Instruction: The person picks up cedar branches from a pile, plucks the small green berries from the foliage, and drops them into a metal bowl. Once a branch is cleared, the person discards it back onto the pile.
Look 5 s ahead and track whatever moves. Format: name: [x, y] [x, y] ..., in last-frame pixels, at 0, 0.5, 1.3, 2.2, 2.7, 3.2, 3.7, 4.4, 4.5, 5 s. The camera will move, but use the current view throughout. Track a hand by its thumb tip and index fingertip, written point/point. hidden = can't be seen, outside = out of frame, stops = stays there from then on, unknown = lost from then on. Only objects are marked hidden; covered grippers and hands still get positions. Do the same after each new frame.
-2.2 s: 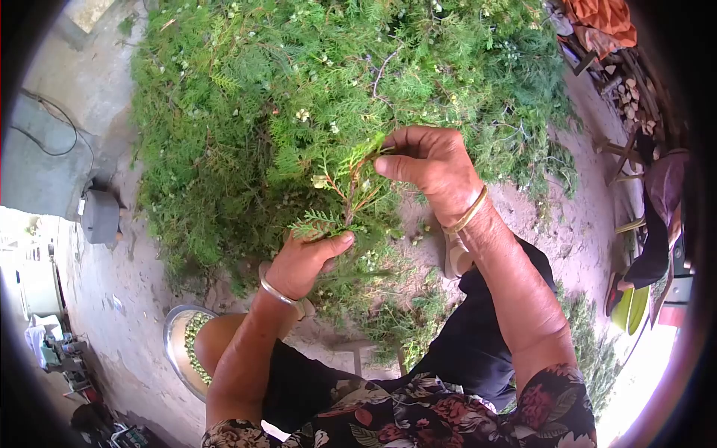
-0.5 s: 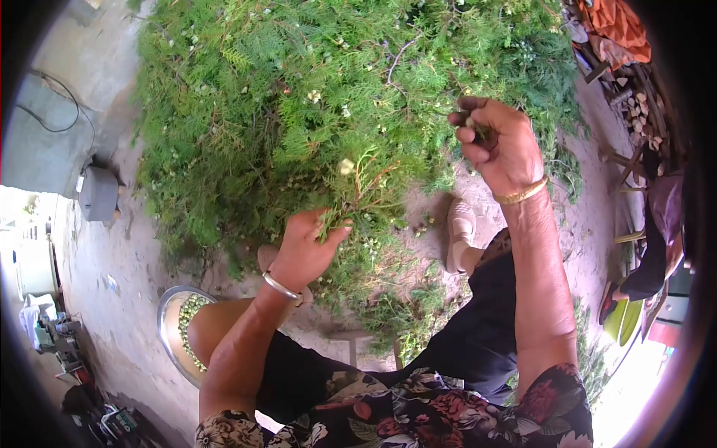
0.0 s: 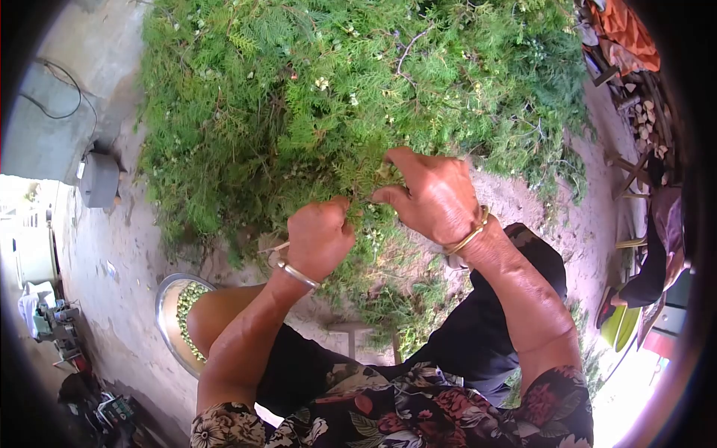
leafy forked cedar branch: [361, 185] [361, 187] [363, 185] [344, 187] [333, 190] [356, 199] [377, 181] [348, 143] [347, 139] [322, 137]
handful of green cedar berries: hidden hidden hidden [534, 157] [473, 207] [508, 186] [425, 236] [445, 193] [448, 187] [461, 154]
left hand: [355, 216]/[340, 209] [355, 211]/[337, 207] [355, 218]/[338, 213] [343, 202]/[339, 204] [296, 142]/[311, 159] [302, 136]/[311, 152] [297, 128]/[320, 153] [398, 205]/[393, 192] [382, 191]/[377, 182] [341, 186]/[360, 203]
right hand: [388, 189]/[403, 162] [450, 121]/[442, 131] [388, 174]/[402, 170] [543, 142]/[519, 148] [471, 182]/[459, 180] [514, 142]/[494, 171] [405, 198]/[389, 213] [376, 219]/[384, 220] [378, 225]/[383, 221] [470, 111]/[445, 139]

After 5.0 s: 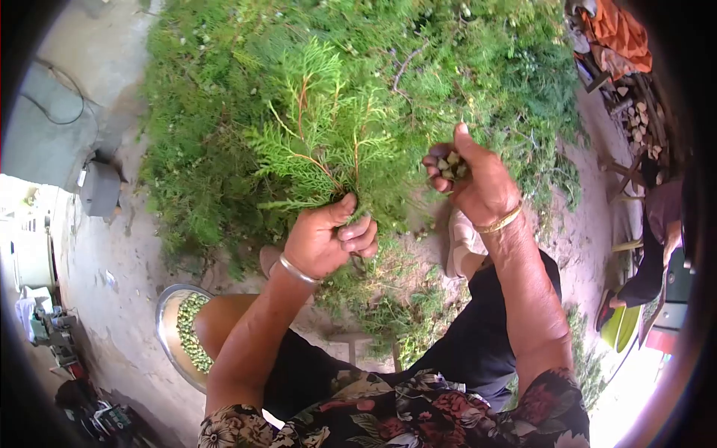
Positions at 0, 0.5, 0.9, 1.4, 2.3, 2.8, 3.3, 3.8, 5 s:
leafy forked cedar branch: [327, 151] [266, 168] [221, 188] [292, 215] hidden hidden hidden hidden hidden
small cedar sprig: hidden hidden hidden hidden hidden hidden hidden [350, 254] [348, 218]
left hand: [344, 197]/[361, 212] [305, 201]/[313, 206] [249, 191]/[267, 188] [285, 249]/[304, 241] [325, 244]/[320, 242] [326, 293]/[313, 290] [321, 273]/[318, 275] [342, 243]/[349, 242] [331, 194]/[329, 202]
right hand: [461, 125]/[438, 152] [103, 346]/[116, 292] [196, 229]/[200, 202] [350, 233]/[367, 240] [603, 253]/[600, 239] [406, 230]/[411, 214] [405, 224]/[413, 207] [387, 241]/[384, 216] [361, 226]/[371, 232]

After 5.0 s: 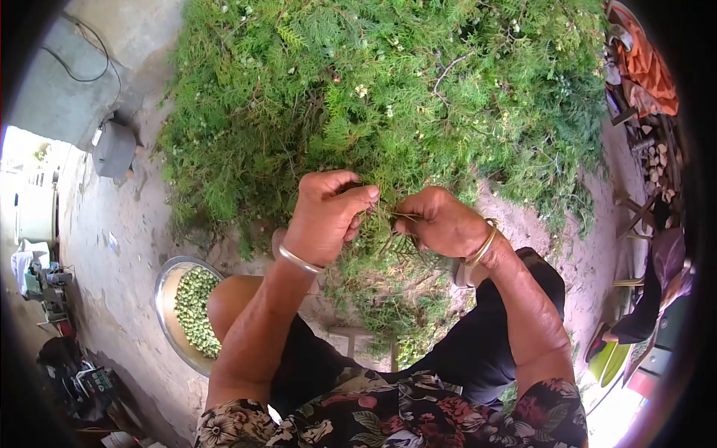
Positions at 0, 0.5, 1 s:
small cedar sprig: [387, 215] [392, 198] [388, 195]
left hand: [375, 189]/[371, 197] [340, 165]/[357, 159] [340, 172]/[342, 163]
right hand: [397, 225]/[406, 233] [414, 204]/[420, 215] [411, 201]/[424, 214]

